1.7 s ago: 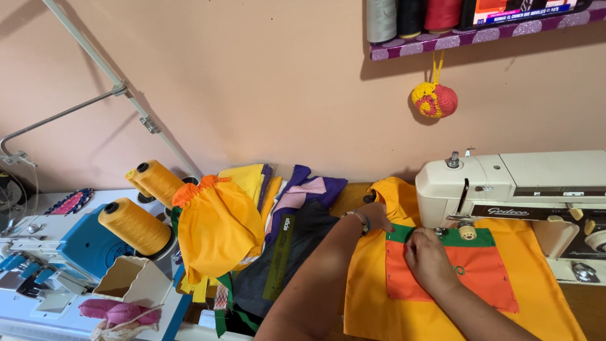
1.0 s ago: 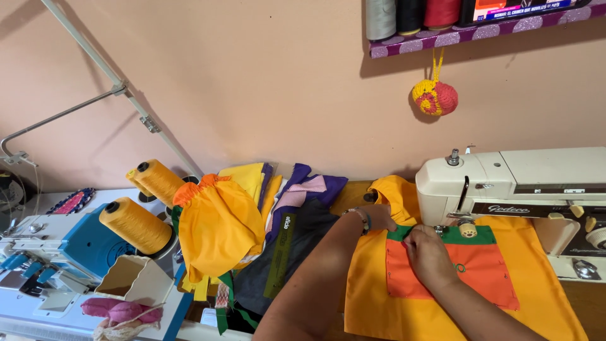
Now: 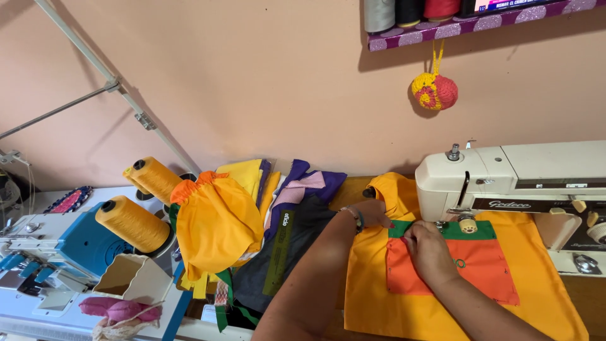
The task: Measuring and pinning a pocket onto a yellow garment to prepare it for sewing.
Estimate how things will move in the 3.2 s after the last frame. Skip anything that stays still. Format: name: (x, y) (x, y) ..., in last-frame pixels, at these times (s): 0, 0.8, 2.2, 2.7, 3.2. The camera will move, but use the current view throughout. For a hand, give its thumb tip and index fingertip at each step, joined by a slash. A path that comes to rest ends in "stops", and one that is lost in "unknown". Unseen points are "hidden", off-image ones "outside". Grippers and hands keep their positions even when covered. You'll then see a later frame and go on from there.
left hand: (391, 227)/(380, 218) (375, 207)/(371, 177) (423, 259)/(416, 228) (424, 264)/(416, 228) (422, 264)/(415, 225)
right hand: (407, 236)/(409, 242) (398, 246)/(407, 239) outside outside outside

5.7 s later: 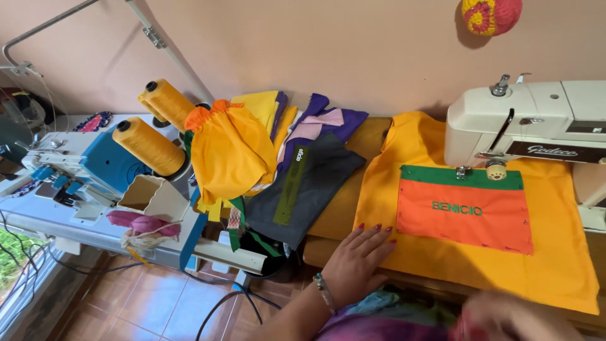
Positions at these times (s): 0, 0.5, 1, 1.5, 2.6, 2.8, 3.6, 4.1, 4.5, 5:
small sewing pin: hidden hidden hidden hidden hidden hidden hidden hidden (441, 207) (426, 209)
left hand: (387, 279)/(395, 245) (405, 287)/(413, 226) (438, 220)/(445, 191) (411, 261)/(424, 219) (406, 266)/(416, 225) (413, 246)/(413, 230) (410, 229)/(409, 231) (405, 224)/(412, 222) (412, 221)/(412, 225) (411, 217)/(410, 229)

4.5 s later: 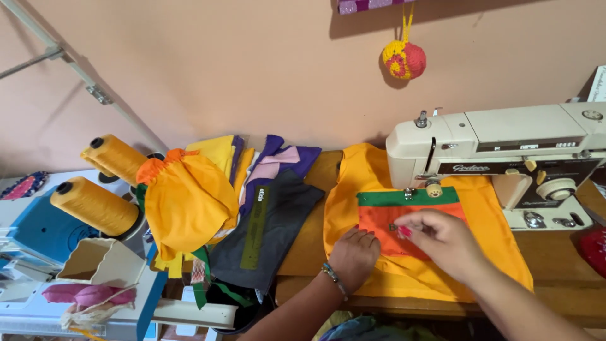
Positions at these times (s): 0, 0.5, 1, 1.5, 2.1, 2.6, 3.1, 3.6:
small sewing pin: (393, 227) (383, 231) (383, 236) stops
left hand: (371, 244)/(373, 249) (370, 241)/(371, 253) (373, 238)/(374, 251) (374, 237)/(375, 250) (371, 241)/(374, 251) (370, 241)/(375, 249) (377, 250)/(384, 244) (371, 255)/(380, 249)
right hand: (410, 234)/(402, 232) (391, 231)/(388, 232) (389, 233)/(385, 235) (387, 238)/(383, 239) (386, 234)/(385, 242) (389, 233)/(385, 238) (388, 234)/(384, 235) (386, 238)/(382, 237)

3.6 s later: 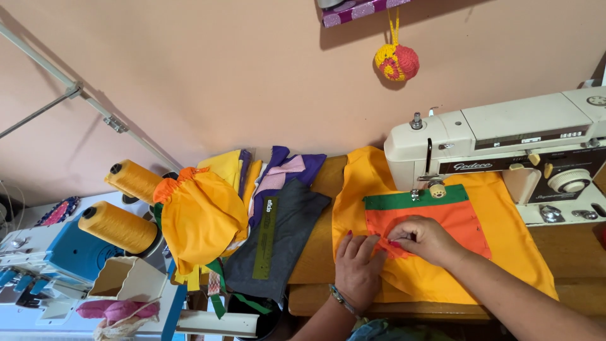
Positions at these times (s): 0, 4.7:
left hand: (376, 260)/(385, 254) (392, 241)/(383, 211)
right hand: (394, 242)/(389, 240) outside/(494, 325)

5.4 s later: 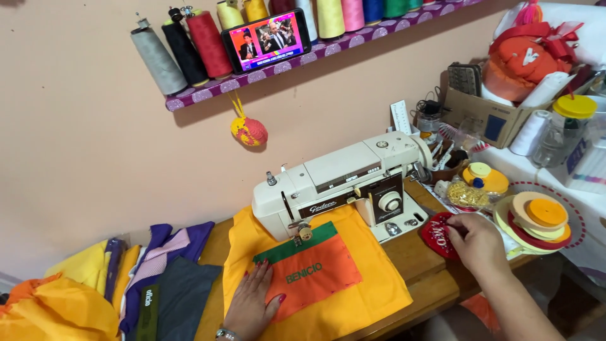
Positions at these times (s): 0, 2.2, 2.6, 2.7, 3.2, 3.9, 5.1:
yellow garment with orange and green pocket: (311, 271) (313, 263) (315, 264) (315, 265) (315, 266) (318, 268) (316, 258)
left hand: (283, 296)/(271, 267) (255, 269)/(250, 257) (254, 253)/(251, 262) (255, 255)/(251, 264) (262, 253)/(250, 262) (255, 256)/(255, 249) (266, 249)/(262, 243)

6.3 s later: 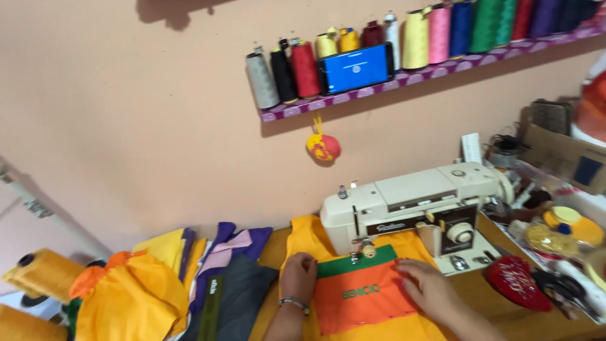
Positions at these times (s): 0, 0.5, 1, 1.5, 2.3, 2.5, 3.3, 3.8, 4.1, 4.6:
yellow garment with orange and green pocket: (367, 290) (371, 288) (374, 286) (371, 285) (370, 286) (367, 292) (347, 318) (347, 320) (344, 324) (357, 318)
left hand: (314, 261)/(313, 261) (315, 261)/(312, 259) (314, 262)/(314, 261) (314, 262)/(313, 258) (289, 327)/(273, 317) outside (254, 320)/(247, 329) (257, 331)/(248, 322) (250, 307)/(246, 291) (263, 270)/(267, 264)
right hand: (402, 278)/(394, 265) (385, 235)/(383, 227) (378, 231)/(378, 228) (377, 222)/(375, 219) (390, 261)/(381, 247) (391, 265)/(381, 250) (387, 316)/(385, 287) (394, 279)/(387, 261) (403, 299)/(399, 284) (388, 304)/(389, 290)

